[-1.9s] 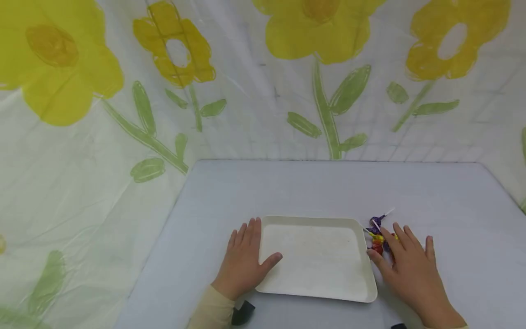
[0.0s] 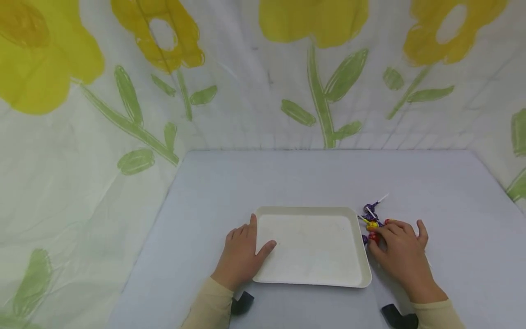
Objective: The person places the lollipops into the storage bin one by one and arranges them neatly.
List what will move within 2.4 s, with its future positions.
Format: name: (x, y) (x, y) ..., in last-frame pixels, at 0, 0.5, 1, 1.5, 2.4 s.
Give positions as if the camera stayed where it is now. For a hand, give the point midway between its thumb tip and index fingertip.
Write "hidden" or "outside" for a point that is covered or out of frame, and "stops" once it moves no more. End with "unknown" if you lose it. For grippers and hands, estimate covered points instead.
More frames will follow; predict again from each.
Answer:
red lollipop: (373, 237) (377, 234) (373, 228) (346, 213) (302, 211)
right hand: (371, 237) (377, 234) (369, 227) (342, 215) (298, 213)

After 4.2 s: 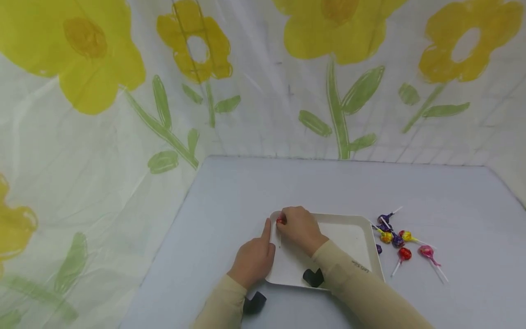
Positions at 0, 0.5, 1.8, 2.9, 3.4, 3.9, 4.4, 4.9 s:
right hand: (278, 224) (279, 225) (282, 227) (312, 207) (336, 204) (353, 210) (370, 216) (375, 231)

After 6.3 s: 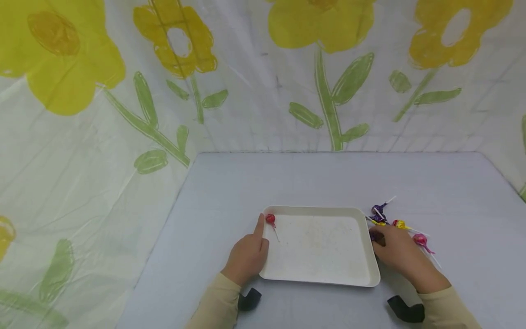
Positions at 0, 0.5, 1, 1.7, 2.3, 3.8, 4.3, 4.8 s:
purple lollipop: (373, 237) (376, 232) (379, 223) (362, 222) (346, 223) (318, 212) (307, 215) (301, 214)
right hand: (365, 239) (372, 234) (375, 226) (358, 225) (342, 227) (316, 212) (305, 216) (300, 216)

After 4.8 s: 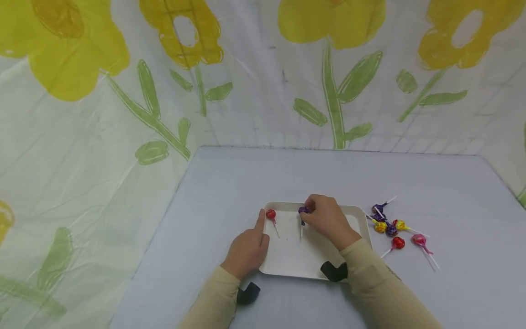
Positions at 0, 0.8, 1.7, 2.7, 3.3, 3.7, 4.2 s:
purple lollipop: (302, 211) (296, 213) (286, 214) stops
right hand: (301, 213) (296, 215) (286, 216) (292, 217) (306, 212) (311, 212) (320, 213)

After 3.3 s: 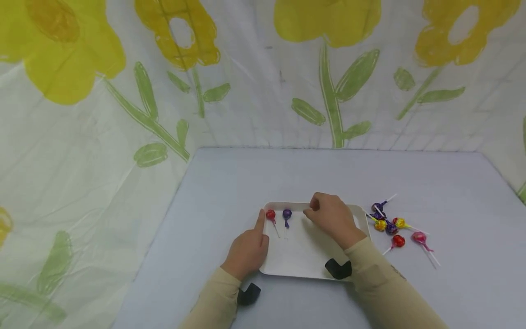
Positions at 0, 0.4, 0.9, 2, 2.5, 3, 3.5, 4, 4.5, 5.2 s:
right hand: (306, 211) (311, 212) (320, 212) (345, 218) (356, 225) (366, 228) (385, 239) (390, 242) (398, 238) (396, 239)

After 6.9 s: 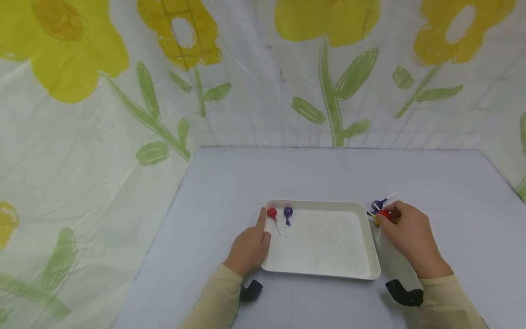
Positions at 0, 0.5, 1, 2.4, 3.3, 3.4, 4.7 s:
red lollipop: (384, 214) (371, 212) (362, 209) (329, 205) (314, 208) (310, 208) (301, 209)
right hand: (377, 217) (367, 214) (356, 211) (325, 209) (309, 211) (306, 212) (298, 213)

